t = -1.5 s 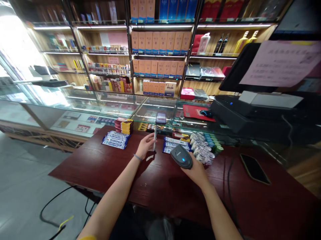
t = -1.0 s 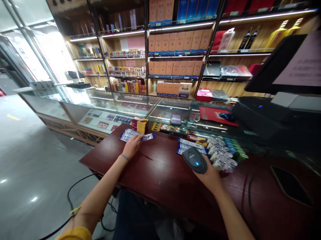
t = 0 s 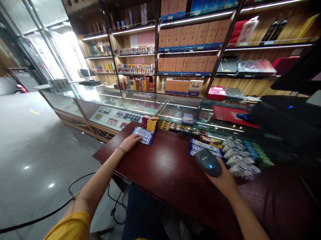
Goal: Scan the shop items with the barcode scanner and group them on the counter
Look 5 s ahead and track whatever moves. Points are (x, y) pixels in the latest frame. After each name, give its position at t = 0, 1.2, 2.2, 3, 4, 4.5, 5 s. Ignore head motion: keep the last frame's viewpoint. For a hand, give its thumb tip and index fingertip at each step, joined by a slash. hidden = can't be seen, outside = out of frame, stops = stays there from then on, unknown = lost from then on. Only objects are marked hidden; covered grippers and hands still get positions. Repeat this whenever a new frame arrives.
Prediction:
dark grey barcode scanner: (208, 163) (238, 161) (248, 163) (215, 164) (213, 162) (205, 161) (205, 160)
blue and white stick packet: hidden (208, 146) (210, 143) (189, 142) (172, 129) (146, 130) (147, 131)
left hand: (136, 141)/(143, 139) (201, 155)/(205, 148) (203, 145)/(207, 143) (189, 143)/(190, 141) (172, 133)/(171, 127) (143, 132)/(147, 129) (144, 131)/(149, 130)
right hand: (207, 169)/(209, 159) (232, 168)/(237, 156) (240, 168)/(248, 160) (216, 172)/(217, 162) (212, 168)/(215, 160) (205, 167)/(207, 156) (206, 167)/(207, 156)

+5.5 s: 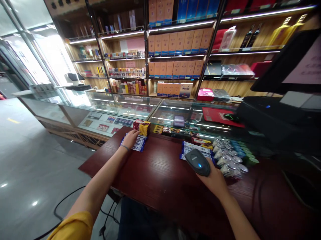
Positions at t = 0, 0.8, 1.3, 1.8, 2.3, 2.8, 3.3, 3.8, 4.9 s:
dark grey barcode scanner: (198, 163) (224, 159) (227, 160) (213, 162) (198, 150) (195, 150) (189, 152) (179, 158) (217, 150)
blue and white stick packet: hidden (198, 147) (198, 147) (178, 144) (175, 142) (173, 138) (147, 132) (136, 138) hidden
left hand: (137, 136)/(142, 132) (198, 161)/(201, 156) (198, 162)/(198, 162) (179, 142)/(181, 144) (174, 141)/(178, 142) (173, 138)/(175, 137) (148, 136)/(148, 131) (133, 139)/(137, 136) (179, 148)/(183, 142)
right hand: (198, 169)/(200, 159) (220, 167)/(225, 156) (223, 167)/(229, 156) (211, 170)/(215, 159) (200, 159)/(200, 147) (197, 158)/(197, 146) (190, 161)/(190, 148) (182, 165)/(180, 155) (213, 157)/(215, 146)

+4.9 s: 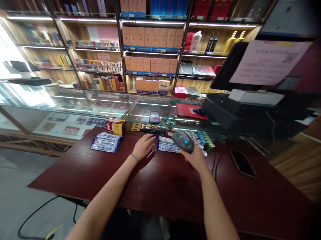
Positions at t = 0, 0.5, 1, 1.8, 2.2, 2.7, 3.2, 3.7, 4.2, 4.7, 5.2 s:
dark grey barcode scanner: (183, 141) (196, 140) (192, 140) (166, 149) (167, 149) (167, 149) (165, 150) (161, 152) (160, 152) (168, 147) (188, 140)
blue and white stick packet: (169, 140) (169, 140) (167, 137) (146, 140) (146, 140) (144, 136) (112, 127) (112, 137) (113, 138) hidden hidden
left hand: (153, 144)/(156, 138) (171, 151)/(175, 148) (162, 140)/(165, 137) (145, 140)/(146, 139) (145, 140)/(146, 139) (144, 139)/(145, 135) (113, 133)/(110, 127) (105, 139)/(111, 136) (107, 139)/(114, 135) (118, 140)/(121, 134) (159, 146)/(162, 140)
right hand: (180, 148)/(182, 137) (190, 145)/(192, 139) (188, 145)/(191, 138) (168, 157)/(168, 144) (168, 157)/(168, 147) (167, 157)/(168, 146) (165, 157)/(166, 147) (162, 158)/(163, 146) (162, 158)/(162, 148) (167, 154)/(169, 143) (185, 147)/(187, 139)

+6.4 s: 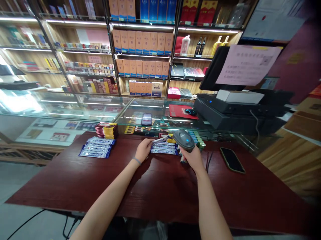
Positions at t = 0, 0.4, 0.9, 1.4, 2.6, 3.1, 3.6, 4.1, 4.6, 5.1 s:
dark grey barcode scanner: (184, 140) (181, 141) (178, 142) (177, 143) (162, 154) (164, 151) (164, 152) (165, 151) (169, 147) (183, 141)
blue and white stick packet: (159, 141) (148, 139) (142, 140) (137, 140) (137, 146) (129, 137) (100, 143) (100, 142) hidden hidden
left hand: (152, 143)/(155, 141) (149, 143)/(149, 140) (142, 137)/(144, 137) (139, 136)/(143, 138) (139, 149)/(141, 145) (130, 134)/(132, 133) (98, 146)/(104, 141) (96, 148)/(102, 144) (106, 146)/(109, 140) (152, 145)/(155, 139)
right hand: (178, 146)/(181, 144) (176, 147)/(178, 142) (173, 149)/(176, 143) (173, 149)/(175, 144) (165, 162)/(162, 151) (165, 159)/(164, 146) (164, 159)/(164, 146) (164, 157)/(165, 147) (167, 153)/(169, 144) (179, 147)/(181, 141)

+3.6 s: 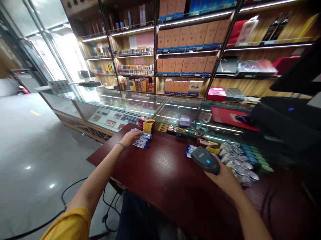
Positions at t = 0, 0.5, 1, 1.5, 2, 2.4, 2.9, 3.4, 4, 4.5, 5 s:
dark grey barcode scanner: (206, 161) (207, 160) (213, 157) (238, 155) (248, 157) (247, 157) (225, 155) (204, 161) (207, 159) stops
blue and white stick packet: hidden hidden (198, 159) (198, 159) (198, 159) (198, 154) (173, 146) (173, 145) (172, 141) (142, 133) (141, 135)
left hand: (140, 137)/(144, 133) (137, 138)/(142, 136) (146, 139)/(148, 134) (190, 149)/(195, 144) (206, 165)/(208, 160) (205, 158)/(207, 158) (178, 143)/(179, 144) (177, 142)/(178, 144) (175, 140)/(176, 139) (141, 137)/(143, 133) (136, 141)/(139, 139)
right hand: (205, 169)/(206, 154) (205, 167)/(206, 156) (211, 164)/(214, 153) (231, 162)/(234, 155) (240, 163)/(243, 155) (238, 163)/(241, 156) (220, 163)/(224, 153) (206, 172)/(205, 158) (207, 168)/(208, 153) stops

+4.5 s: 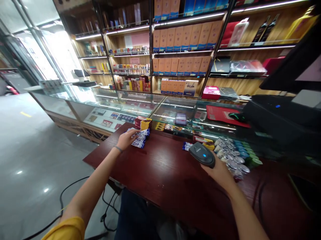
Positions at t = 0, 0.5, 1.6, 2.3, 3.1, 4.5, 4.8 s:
dark grey barcode scanner: (202, 155) (202, 155) (211, 152) (235, 151) (235, 151) (200, 156) (201, 154)
blue and white stick packet: hidden hidden (197, 152) (197, 152) (201, 153) (172, 142) (164, 132)
left hand: (138, 136)/(140, 132) (133, 140)/(136, 138) (160, 145)/(163, 138) (201, 154)/(205, 149) (199, 152)/(203, 150) (172, 142)/(173, 140) (166, 134)/(165, 130)
right hand: (201, 163)/(203, 150) (201, 162)/(202, 150) (208, 159)/(209, 149) (228, 156)/(229, 152) (227, 156)/(229, 152) (201, 166)/(202, 153) (201, 164)/(203, 151)

